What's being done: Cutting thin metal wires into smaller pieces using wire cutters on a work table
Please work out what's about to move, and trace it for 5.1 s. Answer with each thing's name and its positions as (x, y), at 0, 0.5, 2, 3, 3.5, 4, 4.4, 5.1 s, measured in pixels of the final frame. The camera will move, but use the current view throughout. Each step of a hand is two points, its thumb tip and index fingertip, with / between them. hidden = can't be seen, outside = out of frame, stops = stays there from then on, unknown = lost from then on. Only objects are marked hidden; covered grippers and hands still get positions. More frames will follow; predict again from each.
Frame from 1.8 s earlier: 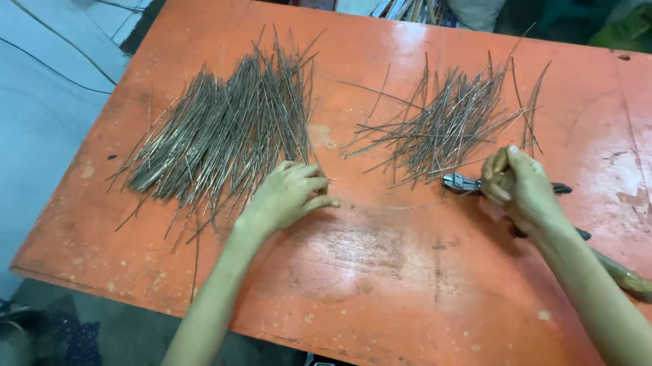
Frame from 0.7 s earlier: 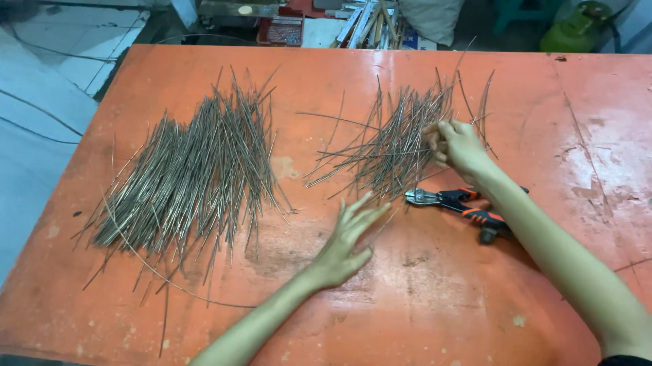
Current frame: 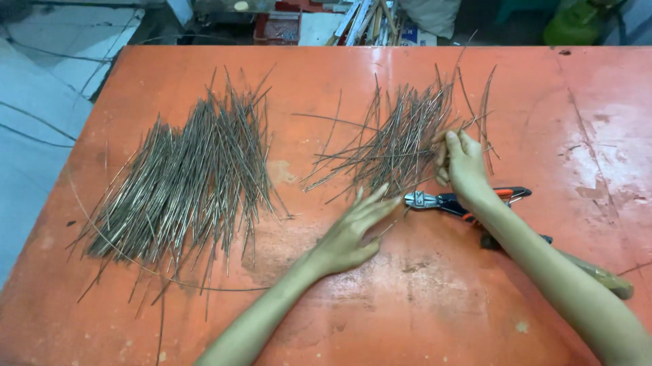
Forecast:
orange and black wire cutters: (453, 204) (453, 204) (453, 204) (453, 204) (467, 208) (463, 197) (442, 194) (430, 228)
left hand: (379, 241)/(400, 205) (367, 239)/(388, 207) (358, 250)/(381, 225) (358, 251)/(380, 223) (350, 241)/(368, 205) (348, 233)/(347, 185) (350, 230)/(350, 184) (348, 226)/(349, 201)
right hand: (450, 133)/(433, 138) (407, 187)/(441, 127) (398, 222)/(386, 148) (406, 222)/(401, 145) (488, 235)/(475, 194) (478, 215)/(470, 216) (456, 226)/(436, 212) (442, 250)/(450, 252)

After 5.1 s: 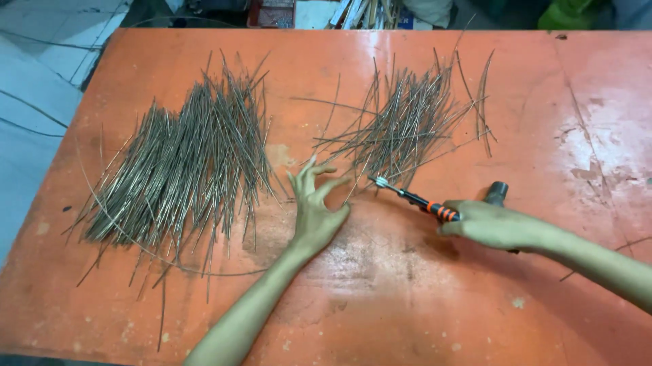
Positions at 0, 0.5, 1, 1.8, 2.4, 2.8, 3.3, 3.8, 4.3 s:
long curved thin metal wire: (159, 257) (154, 260) (156, 260) (147, 256) (155, 258) (163, 263) (160, 272) (185, 270) (226, 271)
orange and black wire cutters: (428, 206) (416, 203) (414, 204) (415, 208) (431, 175) stops
left hand: (347, 206)/(348, 181) (351, 206)/(353, 195) (353, 207)/(352, 197) (354, 208)/(355, 200) (351, 207)/(356, 203) (355, 198)/(351, 185) (394, 169)/(387, 158) (411, 130)/(402, 122) (394, 172)/(397, 162)
right hand: (439, 227)/(447, 230) (426, 228)/(435, 227) (423, 226)/(434, 227) (427, 227)/(436, 227) (432, 197)/(453, 174) (434, 199)/(447, 154) (394, 191)/(379, 193) (385, 204)/(389, 199) (415, 189)/(409, 170)

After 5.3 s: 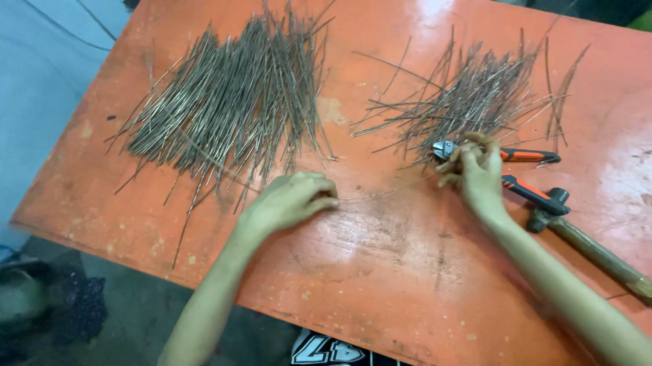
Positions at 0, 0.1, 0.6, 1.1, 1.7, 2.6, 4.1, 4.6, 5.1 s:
long curved thin metal wire: (244, 185) (235, 191) (224, 238) (263, 237) (265, 197) (240, 169) (223, 160) (218, 162) (210, 159)
orange and black wire cutters: (503, 169) (503, 169) (503, 169) (503, 169) (503, 169) (503, 169) (503, 169) (488, 161) (532, 161)
left hand: (337, 205)/(333, 203) (318, 209)/(318, 207) (307, 232)/(314, 225) (405, 245)/(413, 244) (404, 231)/(410, 222) (394, 213)/(433, 200) (386, 204)/(430, 190) (374, 201)/(426, 178) (375, 189)/(421, 156)
right hand: (463, 149)/(469, 135) (455, 149)/(459, 130) (427, 136)/(433, 104) (519, 157)/(508, 126) (510, 177)/(534, 150) (458, 186)/(502, 103) (496, 171)/(557, 120) (487, 176)/(517, 159) (566, 190)/(567, 193)

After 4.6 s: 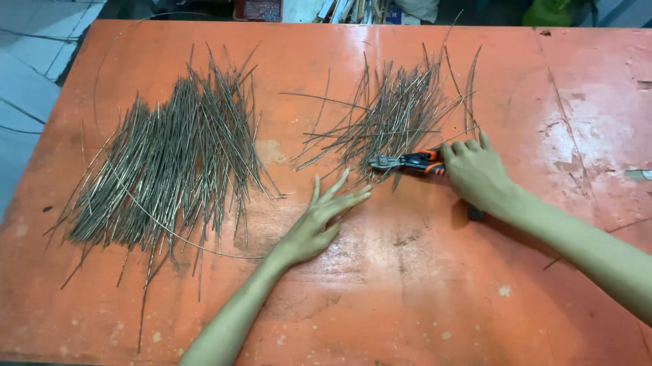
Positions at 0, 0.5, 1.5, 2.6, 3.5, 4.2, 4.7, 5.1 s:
long curved thin metal wire: (163, 228) (153, 227) (153, 224) (152, 218) (162, 231) (216, 231) (241, 217) (237, 193)
orange and black wire cutters: (424, 163) (454, 156) (423, 188) (407, 194) (430, 164) (418, 169) stops
left hand: (328, 225)/(367, 194) (326, 214)/(355, 176) (325, 208)/(350, 175) (334, 199)/(356, 175) (345, 205)/(361, 179) (398, 206)/(405, 147) (330, 234)/(322, 226) (295, 202)/(290, 200)
right hand: (428, 175)/(449, 155) (490, 174)/(492, 177) (438, 214)/(442, 215) (421, 218)/(429, 221) (434, 188)/(458, 158) (401, 186)/(391, 194) (444, 134)/(440, 156) (458, 135)/(452, 146)

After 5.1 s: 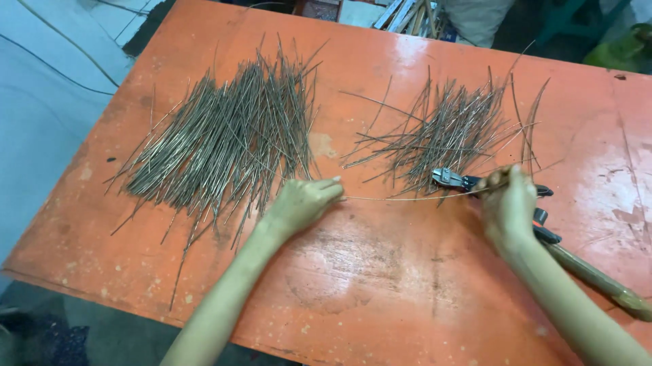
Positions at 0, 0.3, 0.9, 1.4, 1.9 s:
long curved thin metal wire: (285, 180) (306, 216) (293, 216) (301, 217) (315, 180)
left hand: (340, 199)/(335, 197) (381, 228)/(386, 228) (367, 241)/(376, 237) (374, 240)/(383, 237) (363, 202)/(334, 198)
right hand: (517, 166)/(509, 175) (484, 183)/(469, 183) (505, 154)/(487, 153) (509, 183)/(496, 178) (490, 187)/(490, 186)

